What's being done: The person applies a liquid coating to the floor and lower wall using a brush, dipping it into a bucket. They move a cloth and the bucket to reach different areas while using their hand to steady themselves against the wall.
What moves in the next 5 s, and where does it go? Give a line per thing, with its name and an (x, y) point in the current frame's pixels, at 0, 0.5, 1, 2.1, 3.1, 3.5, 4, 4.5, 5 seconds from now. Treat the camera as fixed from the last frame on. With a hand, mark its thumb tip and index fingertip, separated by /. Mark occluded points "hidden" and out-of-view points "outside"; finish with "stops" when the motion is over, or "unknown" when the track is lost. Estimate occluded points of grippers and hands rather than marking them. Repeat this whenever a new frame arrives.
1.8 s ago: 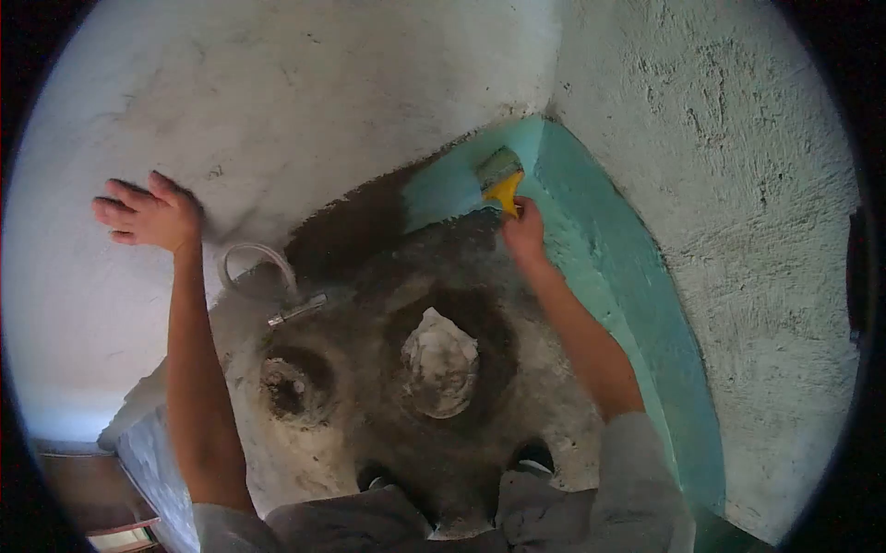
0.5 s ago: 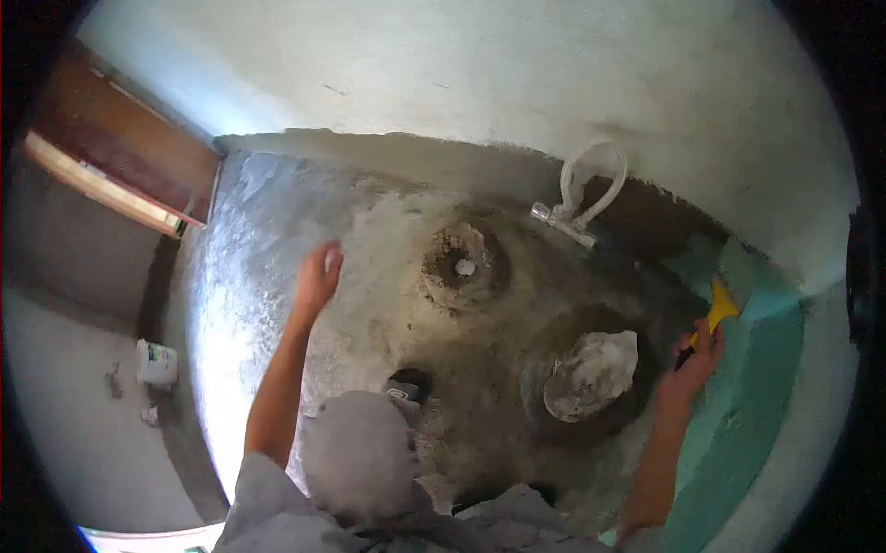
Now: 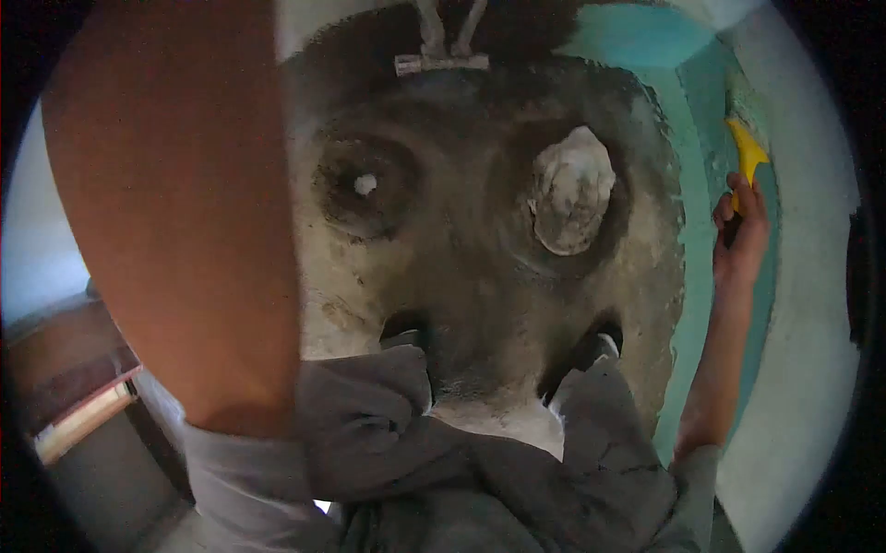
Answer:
yellow-handled paintbrush: (736, 187) (761, 357) (655, 490) outside (662, 499) (644, 445) (590, 380) (340, 355) (173, 294)
green bucket with white handle: hidden (615, 494) (615, 494) (612, 515) (503, 494) (216, 395) (215, 300) (239, 265) (239, 265)

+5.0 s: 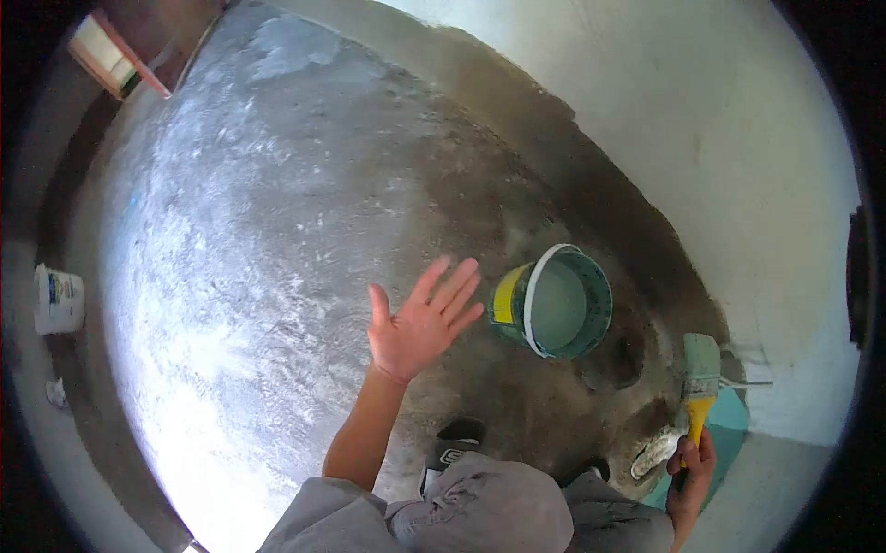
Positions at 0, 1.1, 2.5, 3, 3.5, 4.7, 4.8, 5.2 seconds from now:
yellow-handled paintbrush: (700, 395) (602, 327) (713, 343) (688, 344) (688, 380) (724, 409) (724, 396) (725, 409)
left hand: (369, 284)/(447, 260) (811, 194)/(823, 141) (808, 202)/(784, 135) (807, 202)/(783, 136) (805, 203)/(783, 135) (791, 189)/(774, 123) unknown
right hand: (692, 440)/(693, 422) (620, 322)/(617, 304) (708, 370)/(704, 363) (677, 372)/(684, 364) (678, 400)/(685, 396) (707, 423)/(720, 421) (705, 413)/(720, 409) (714, 424)/(723, 421)

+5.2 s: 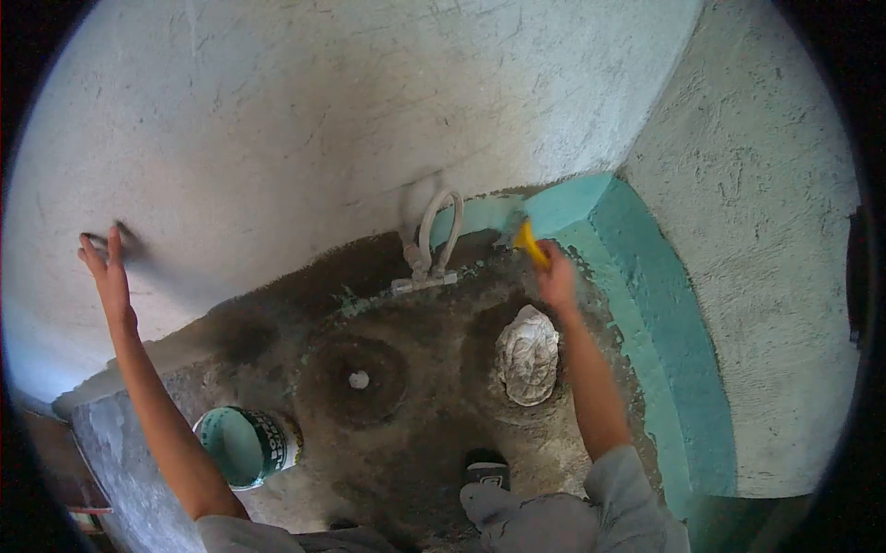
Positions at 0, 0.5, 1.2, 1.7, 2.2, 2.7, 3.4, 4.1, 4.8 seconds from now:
yellow-handled paintbrush: (523, 236) (506, 257) (472, 253) (485, 256) (486, 251) (474, 245) (514, 247) (541, 234) (557, 223)
right hand: (535, 262)/(541, 242) (528, 286)/(529, 266) (499, 274)/(494, 253) (509, 280)/(506, 259) (506, 274)/(503, 254) (494, 269)/(493, 249) (524, 273)/(529, 255) (551, 261)/(554, 242) (567, 245)/(569, 227)

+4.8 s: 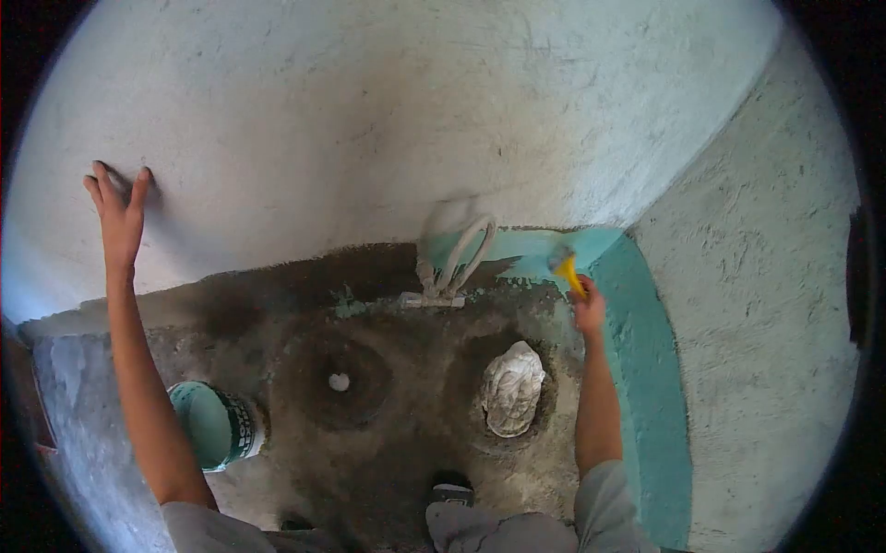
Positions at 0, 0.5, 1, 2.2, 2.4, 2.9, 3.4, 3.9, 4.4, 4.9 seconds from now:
yellow-handled paintbrush: (566, 268) (505, 281) (585, 269) (184, 436) (194, 431) (173, 439) (189, 441) (190, 438) (209, 426) (194, 436)
left hand: (142, 170)/(97, 165) (144, 167)/(97, 163) (144, 170)/(98, 163) (105, 362)/(102, 356) (98, 358)/(93, 355) (99, 362)/(92, 363) (99, 362)/(93, 360) (100, 353)/(96, 351) stops
right hand: (572, 290)/(577, 274) (514, 312)/(518, 289) (583, 291)/(592, 278) (210, 442)/(200, 429) (206, 432)/(200, 422) (175, 434)/(181, 426) (186, 426)/(194, 425) (225, 447)/(218, 424) (256, 469)/(240, 447) (221, 448)/(224, 435)

